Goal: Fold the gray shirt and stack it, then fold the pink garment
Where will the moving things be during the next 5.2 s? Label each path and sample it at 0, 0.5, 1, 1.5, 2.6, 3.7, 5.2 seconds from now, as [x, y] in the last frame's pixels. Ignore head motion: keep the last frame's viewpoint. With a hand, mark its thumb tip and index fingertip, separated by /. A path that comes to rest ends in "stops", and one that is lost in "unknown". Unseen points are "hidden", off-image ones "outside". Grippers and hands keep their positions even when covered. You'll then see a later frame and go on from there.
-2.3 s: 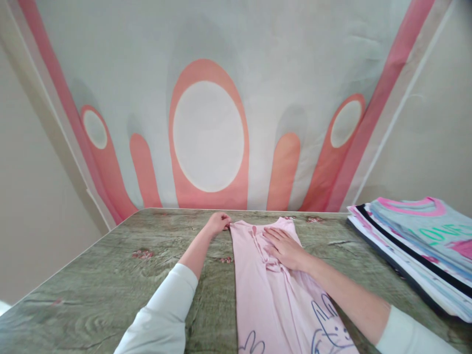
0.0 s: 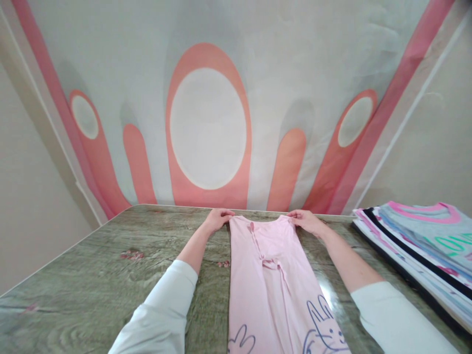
pink bunny-print T-shirt: [274, 285] [275, 293] [259, 290] [222, 243] [220, 242] [222, 245] [238, 279]
left hand: [232, 218]/[234, 216] [306, 272]/[298, 246] [286, 284]/[296, 258] [279, 262]/[284, 253] unknown
right hand: [289, 221]/[287, 218] [295, 224]/[288, 219] [303, 231]/[297, 229] [315, 259]/[309, 255] [316, 249]/[317, 252] [304, 258]/[290, 247] [320, 246]/[303, 233]

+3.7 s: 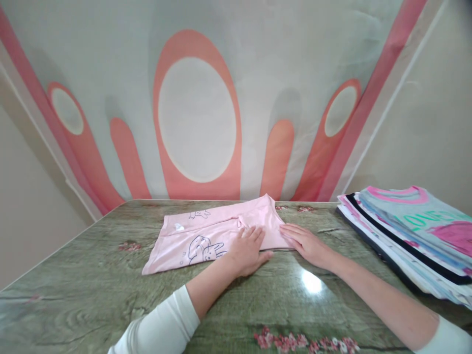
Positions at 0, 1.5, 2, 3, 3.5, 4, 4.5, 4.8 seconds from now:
pink bunny-print T-shirt: [214, 232] [231, 260] [240, 263] [238, 265] [239, 262] [252, 258] [261, 272] [260, 273]
left hand: [274, 255]/[267, 234] [210, 306]/[200, 298] [231, 282]/[221, 296] [237, 290]/[239, 268] [236, 289]/[240, 273] [264, 327]/[273, 297] [258, 259]/[259, 243] [241, 255]/[240, 234]
right hand: [290, 241]/[278, 232] [307, 230]/[292, 220] [269, 217]/[267, 208] [261, 218]/[262, 214] [267, 215]/[267, 216] [337, 239]/[335, 224] [332, 240]/[325, 233] [307, 239]/[308, 228]

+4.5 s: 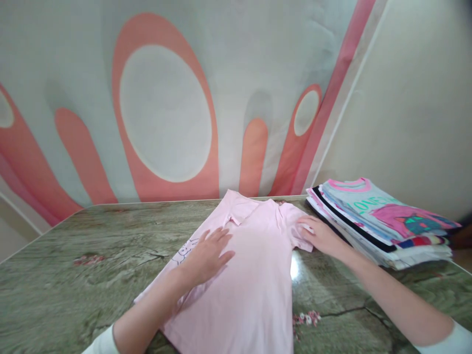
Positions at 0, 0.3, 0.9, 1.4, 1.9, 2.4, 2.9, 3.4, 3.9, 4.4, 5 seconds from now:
left hand: [235, 256]/[236, 240] [219, 253]/[218, 233] [214, 315]/[201, 279] [252, 222]/[247, 217] [257, 219]/[248, 209] [257, 219]/[248, 209] [258, 220]/[249, 209] [257, 220]/[248, 208] [258, 220]/[249, 209] [263, 221]/[261, 211] [274, 232]/[263, 216]
right hand: [301, 229]/[295, 224] [281, 231]/[282, 221] [266, 216]/[260, 212] [272, 207]/[271, 207] [280, 206]/[281, 208] [252, 204]/[253, 201] [253, 202]/[253, 202] [253, 206]/[244, 203] [264, 211]/[257, 209] [276, 216]/[269, 213] [281, 222]/[275, 216]

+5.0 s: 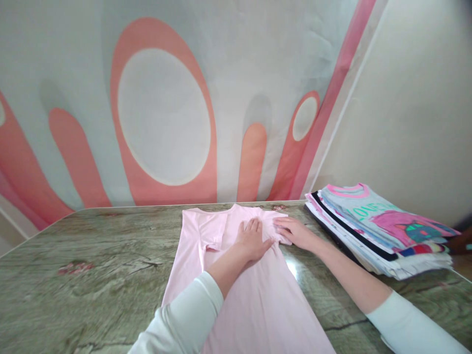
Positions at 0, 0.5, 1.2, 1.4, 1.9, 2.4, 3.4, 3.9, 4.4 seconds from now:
right hand: [281, 228]/[274, 222] [277, 225]/[267, 221] [290, 240]/[283, 236] [289, 243]/[283, 242] [294, 237]/[289, 239] [282, 245]/[280, 247] [282, 248]/[280, 251] [288, 248]/[284, 249] [284, 261]/[290, 266]

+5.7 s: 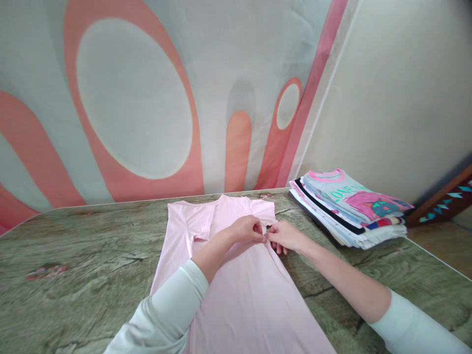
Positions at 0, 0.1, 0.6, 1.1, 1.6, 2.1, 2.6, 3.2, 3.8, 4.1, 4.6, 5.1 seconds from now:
left hand: [265, 241]/[260, 236] [265, 241]/[260, 236] [264, 241]/[262, 233] [261, 241]/[261, 243] [264, 247]/[271, 243] [266, 255]/[272, 250] [268, 262]/[272, 248] [254, 274]/[262, 261] [258, 272]/[258, 274] [258, 272]/[257, 273] [257, 272]/[257, 273] [259, 271]/[267, 267]
right hand: [265, 238]/[268, 243] [266, 239]/[268, 243] [269, 235]/[270, 239] [269, 236]/[270, 239] [268, 234]/[272, 238] [269, 233]/[271, 238] [271, 234]/[272, 239] [272, 234]/[276, 237] [269, 239]/[275, 244] [269, 232]/[273, 239] [267, 235]/[269, 240] [271, 229]/[271, 233]

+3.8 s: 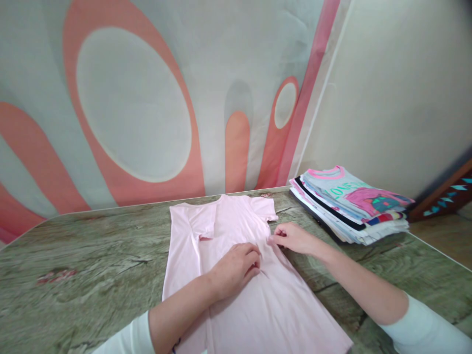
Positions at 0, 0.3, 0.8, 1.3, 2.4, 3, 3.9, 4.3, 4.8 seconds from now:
pink bunny-print T-shirt: [233, 267] [234, 267] [233, 266] [234, 268] [235, 267] [235, 266] [216, 269] stops
left hand: [260, 271]/[260, 272] [260, 270]/[260, 272] [259, 270]/[260, 271] [261, 269]/[269, 266] [259, 271]/[260, 269] [255, 268]/[258, 246] [233, 269]/[240, 246] [259, 262]/[260, 243] [258, 262]/[260, 243]
right hand: [271, 238]/[277, 243] [271, 231]/[275, 238] [268, 233]/[271, 239] [272, 228]/[273, 232] [275, 231]/[276, 235] [279, 244]/[282, 247] [268, 241]/[265, 242] [264, 243]/[263, 248] [261, 243]/[262, 249]

